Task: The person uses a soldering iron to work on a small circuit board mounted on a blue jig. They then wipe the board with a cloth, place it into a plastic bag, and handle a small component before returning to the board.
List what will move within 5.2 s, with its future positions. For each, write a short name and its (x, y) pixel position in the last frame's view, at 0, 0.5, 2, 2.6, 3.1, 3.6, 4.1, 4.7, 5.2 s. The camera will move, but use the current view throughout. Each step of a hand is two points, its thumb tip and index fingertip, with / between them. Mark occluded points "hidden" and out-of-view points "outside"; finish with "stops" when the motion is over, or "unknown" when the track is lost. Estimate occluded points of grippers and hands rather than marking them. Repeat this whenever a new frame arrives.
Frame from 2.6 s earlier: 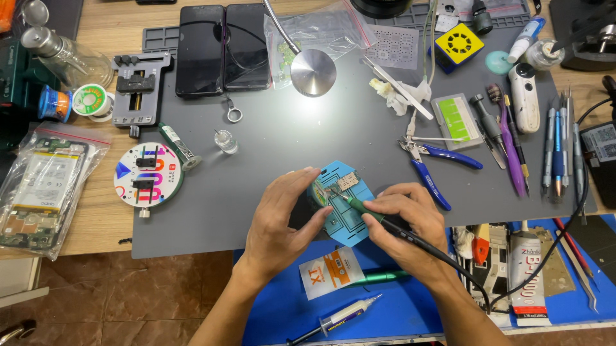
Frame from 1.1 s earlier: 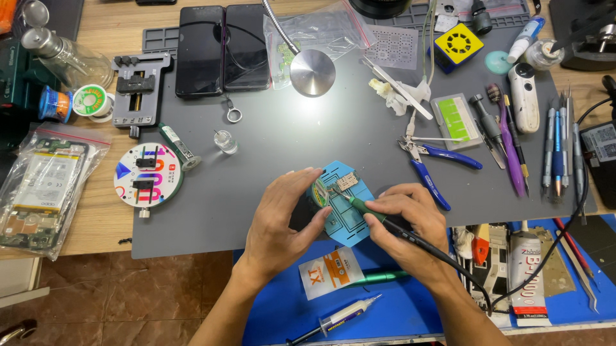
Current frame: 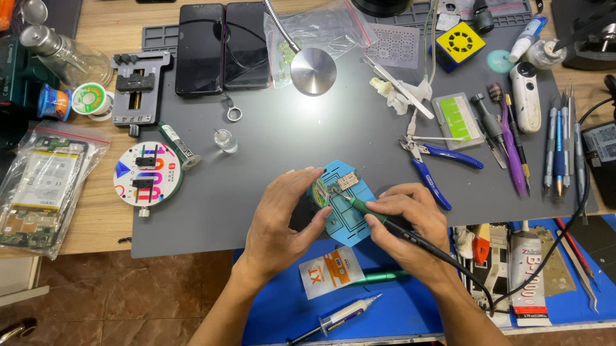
green and black soldering iron: (384, 220) (387, 219) (394, 218) (383, 203) (377, 205) (373, 201) (488, 261) outside outside
green desoldering wick spool: (320, 193) (323, 192) (315, 188) (301, 179) (285, 185) (283, 186) (291, 186) (285, 173) (287, 179)
left hand: (328, 209)/(320, 170) (330, 209)/(323, 169) (323, 206)/(312, 167) (310, 198)/(300, 163) (298, 202)/(278, 168) (297, 203)/(276, 168) (293, 196)/(275, 168) (288, 184)/(273, 157) (291, 190)/(267, 159)
right hand: (369, 214)/(370, 206) (371, 212)/(373, 204) (376, 210)/(380, 200) (333, 257)/(368, 192) (336, 244)/(361, 201) (335, 240)/(357, 197) (441, 249)/(451, 214) outside outside

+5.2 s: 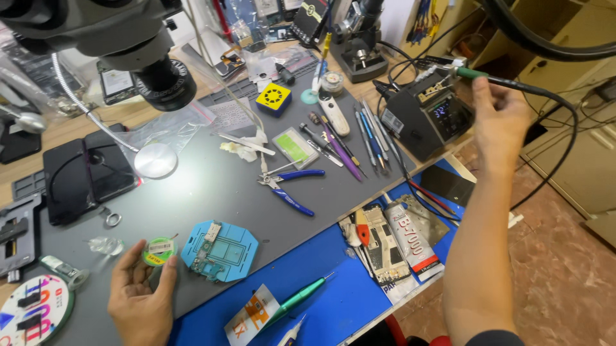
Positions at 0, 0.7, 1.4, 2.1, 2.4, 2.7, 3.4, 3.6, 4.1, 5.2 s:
green and black soldering iron: (486, 78) (456, 81) hidden hidden hidden hidden hidden hidden hidden hidden
green desoldering wick spool: (159, 252) (137, 266) (123, 272) stops
white wiping cloth: (244, 147) (242, 149) (213, 178) (204, 226) (197, 224) (175, 215) (177, 227) (180, 227) (223, 198) (226, 220)
small clear dropper bottle: (107, 246) (107, 246) (107, 246) (107, 246) (107, 246) (107, 246) (107, 246) (107, 246) (107, 246) (173, 263)
left hand: (172, 260)/(141, 243) (137, 278)/(102, 261) (120, 287)/(104, 274) (181, 237)/(174, 212) (166, 225)/(157, 219) (164, 224)/(162, 209) (168, 231)/(164, 217) (168, 235)/(166, 221) (115, 248)/(66, 246) (175, 269)/(169, 250)
right hand: (478, 77)/(481, 88) (251, 146)/(250, 143) (210, 166)/(210, 156) (197, 216)/(194, 212) (181, 222)/(175, 217) (165, 229)/(150, 223) (167, 236)/(145, 233) (165, 237)/(150, 227) (202, 194)/(195, 186) (212, 215)/(205, 212)

